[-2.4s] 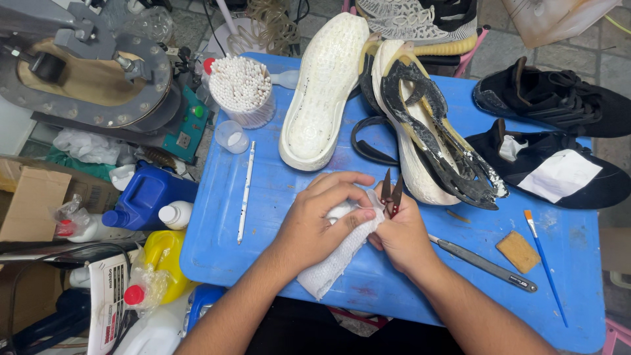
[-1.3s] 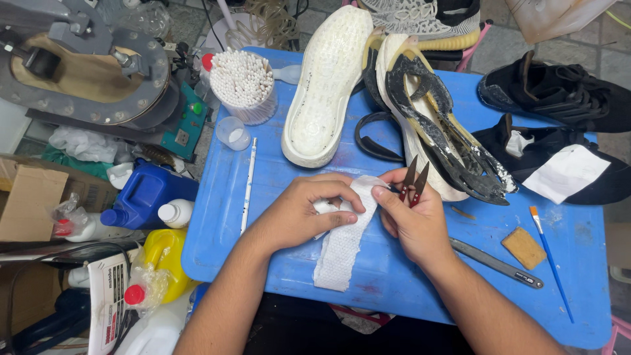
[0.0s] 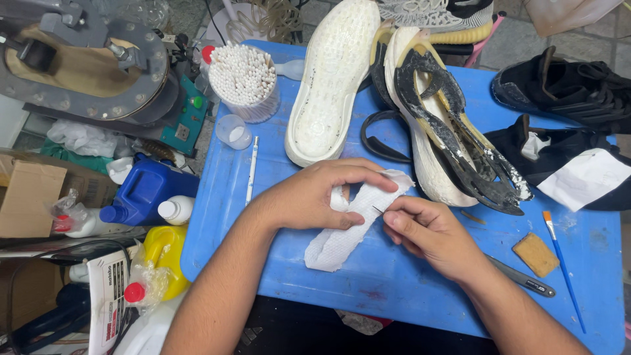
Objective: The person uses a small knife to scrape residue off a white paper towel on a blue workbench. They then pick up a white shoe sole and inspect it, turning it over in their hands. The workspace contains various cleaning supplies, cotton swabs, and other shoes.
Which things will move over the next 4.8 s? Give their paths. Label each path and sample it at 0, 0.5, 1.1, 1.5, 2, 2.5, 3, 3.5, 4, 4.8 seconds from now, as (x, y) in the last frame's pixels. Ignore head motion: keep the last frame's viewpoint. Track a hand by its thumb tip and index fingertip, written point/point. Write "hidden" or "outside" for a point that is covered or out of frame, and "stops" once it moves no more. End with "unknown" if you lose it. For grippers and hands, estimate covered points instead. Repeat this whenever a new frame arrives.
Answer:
red-handled thread snips: (381, 212) (382, 209) (380, 211) (379, 211) (381, 213) (400, 214) hidden hidden hidden (422, 200)
white paper towel strip: (353, 225) (354, 223) (357, 233) (356, 236) (353, 244) (345, 247) (355, 251) hidden hidden (370, 219)
white paper towel strip: (338, 199) (339, 198) (345, 206) (348, 208) (350, 211) (345, 204) hidden hidden hidden (350, 222)
small white paper towel piece: hidden hidden hidden hidden hidden (394, 178) (553, 144) hidden hidden (537, 145)
left hand: (358, 228)/(393, 188) (358, 226)/(392, 184) (364, 233)/(400, 195) (367, 235)/(404, 194) (365, 240)/(406, 196) (367, 238)/(402, 174) (516, 150)/(533, 147) (545, 134)/(542, 133) (544, 134)/(546, 132) (387, 241)/(368, 217)
right hand: (393, 215)/(383, 225) (391, 214)/(381, 219) (391, 214)/(388, 229) (390, 215)/(387, 228) (388, 216)/(392, 237) (383, 230)/(375, 219) (383, 220)/(373, 204) (378, 226)/(374, 204) (376, 224)/(372, 204) (398, 208)/(400, 206)

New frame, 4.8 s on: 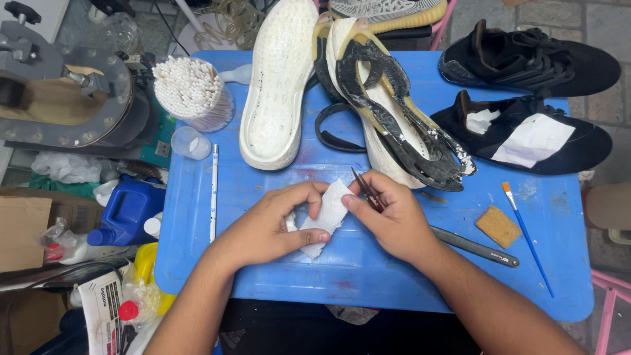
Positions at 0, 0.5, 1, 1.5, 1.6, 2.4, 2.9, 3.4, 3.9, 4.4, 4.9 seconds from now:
red-handled thread snips: (370, 191) (369, 191) (339, 202) (330, 211) (331, 211) (331, 211) (332, 212) (335, 213) (333, 208) (334, 210) (333, 204)
white paper towel strip: (327, 215) (322, 218) (305, 192) (322, 202) (324, 204) (329, 207) (330, 207) (328, 207) (326, 203) (328, 213) (311, 166)
white paper towel strip: (291, 222) (291, 215) (267, 199) (286, 209) (287, 212) (294, 217) (294, 218) (291, 217) (292, 217) (295, 221) (277, 190)
left hand: (328, 236)/(310, 215) (323, 245)/(338, 219) (301, 216)/(317, 175) (318, 234)/(338, 177) (319, 237)/(340, 178) (328, 244)/(348, 179) (329, 246)/(348, 179) (327, 244)/(343, 173) (325, 245)/(340, 167) (329, 251)/(344, 172) (320, 186)/(322, 150)
right hand: (346, 201)/(350, 200) (347, 196)/(356, 195) (355, 208)/(337, 208) (338, 217)/(337, 227) (341, 217)/(341, 230) (340, 217)/(335, 221) (341, 216)/(335, 223) (343, 213)/(335, 220) (341, 213)/(332, 215) (343, 211)/(335, 219) (341, 211)/(330, 218)

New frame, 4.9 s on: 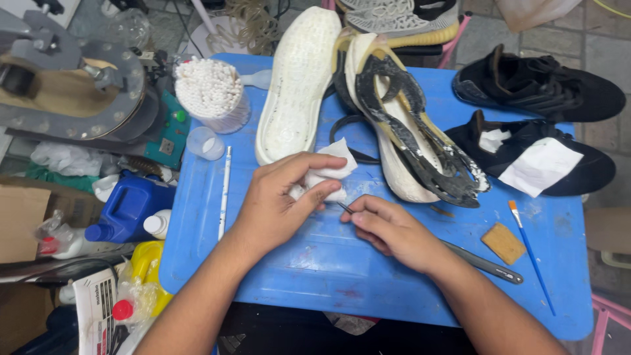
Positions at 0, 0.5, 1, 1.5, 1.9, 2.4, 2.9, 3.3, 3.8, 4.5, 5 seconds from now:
red-handled thread snips: (347, 208) hidden hidden hidden hidden (376, 207) (407, 197) (401, 191) (389, 197) (395, 208) (407, 199)
white paper towel strip: (332, 170) hidden hidden hidden hidden (497, 135) stops
white paper towel strip: (299, 191) hidden hidden hidden hidden (409, 164) (363, 213) (362, 214) (343, 208) stops
left hand: (341, 190)/(346, 155) (512, 114)/(525, 108) (498, 116)/(503, 112) (501, 125)/(497, 127) (506, 132)/(515, 115) (440, 124)/(428, 100) (375, 270)/(365, 176) (353, 230)/(357, 187) (328, 200)/(337, 193) (334, 190)/(335, 180) (316, 248)/(313, 218)
right hand: (356, 216)/(343, 222) (350, 231)/(344, 206) (350, 236)/(340, 208) (348, 238)/(340, 210) (347, 240)/(341, 204) (350, 220)/(364, 224) (380, 202)/(374, 193) (379, 200)/(373, 194) (371, 203)/(356, 198) (366, 218)/(360, 175) (376, 200)/(371, 193)

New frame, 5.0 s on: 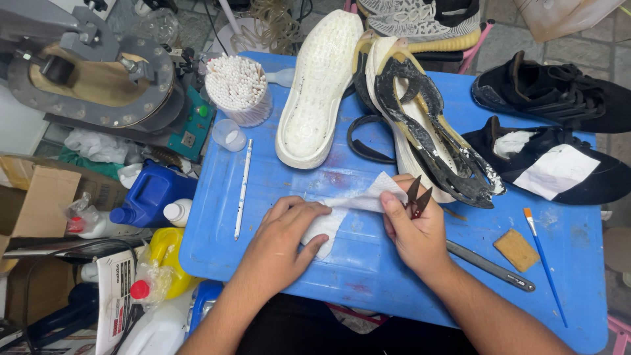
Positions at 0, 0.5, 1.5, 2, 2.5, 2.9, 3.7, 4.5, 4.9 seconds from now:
red-handled thread snips: (417, 199) (410, 209) (397, 200) (392, 201) (384, 208) (392, 203) (391, 203) (369, 204) (359, 205)
white paper towel strip: (350, 204) (332, 218) (305, 261) (334, 256) (335, 251) (343, 253) (331, 256) (326, 195) (327, 200)
left hand: (325, 240)/(325, 211) (273, 241)/(277, 227) (240, 216)/(240, 200) (351, 220)/(346, 210) (349, 212)/(339, 195) (355, 216)/(345, 199) (351, 244)/(360, 231) (334, 209)/(352, 174) (338, 218)/(363, 179)
right hand: (387, 198)/(382, 191) (379, 203)/(380, 204) (366, 205)/(367, 210) (364, 215)/(358, 211) (356, 221)/(352, 202) (368, 207)/(363, 209) (373, 203)/(361, 204) (369, 213)/(353, 206) (369, 213)/(355, 209)

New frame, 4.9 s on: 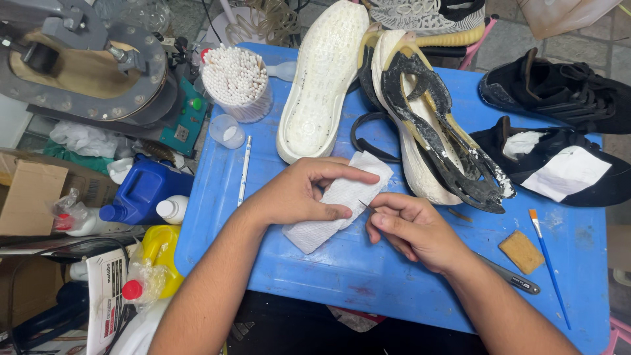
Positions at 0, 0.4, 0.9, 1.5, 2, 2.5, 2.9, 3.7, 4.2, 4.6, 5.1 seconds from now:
white paper towel strip: (337, 202) (341, 203) (341, 208) (343, 208) (344, 211) (345, 217) (345, 224) (340, 234) (337, 234) (333, 234) (333, 239)
left hand: (349, 221)/(375, 180) (352, 224)/(379, 184) (355, 227)/(381, 185) (359, 233)/(386, 184) (360, 236)/(389, 183) (359, 242)/(391, 190) (364, 247)/(394, 196) (365, 253)/(398, 198) (361, 251)/(395, 195) (359, 251)/(394, 189) (358, 256)/(395, 193)
right hand: (380, 214)/(364, 210) (378, 212)/(368, 217) (379, 210)/(374, 218) (381, 211)/(375, 220) (383, 209)/(375, 217) (383, 212)/(373, 221) (381, 215)/(376, 226) (380, 219)/(369, 219) (382, 217)/(372, 217) (383, 218)/(373, 218) (379, 219)/(368, 210)

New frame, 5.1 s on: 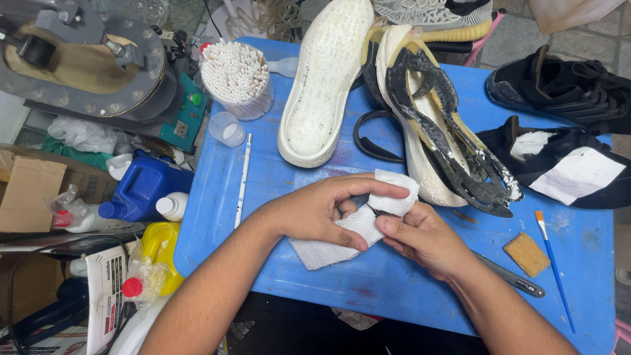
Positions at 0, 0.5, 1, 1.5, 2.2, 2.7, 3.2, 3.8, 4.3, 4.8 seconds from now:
red-handled thread snips: (381, 213) (381, 213) (389, 214) (409, 207) (399, 208) hidden hidden (408, 206) (412, 205) (417, 200)
white paper towel strip: (337, 240) (340, 240) (335, 235) (352, 229) (347, 231) hidden hidden (360, 226) (355, 233) (353, 231)
small white paper towel piece: (393, 192) (395, 194) (386, 170) (336, 175) (346, 173) hidden hidden (534, 146) stops
left hand: (363, 257)/(400, 193) (365, 260)/(405, 193) (362, 249)/(395, 168) (366, 185)/(343, 182) (373, 175)/(358, 168) (560, 126)/(563, 125) (522, 145)/(523, 139) (372, 246)/(366, 221) (369, 227)/(391, 222) (362, 232)/(386, 201)
right hand: (383, 220)/(372, 210) (385, 221)/(375, 220) (382, 226)/(372, 213) (389, 214)/(393, 208) (380, 211)/(383, 205) (384, 219)/(384, 199) (376, 224)/(377, 202) (389, 208)/(392, 199) (393, 204)/(393, 196) (397, 202)/(391, 186)

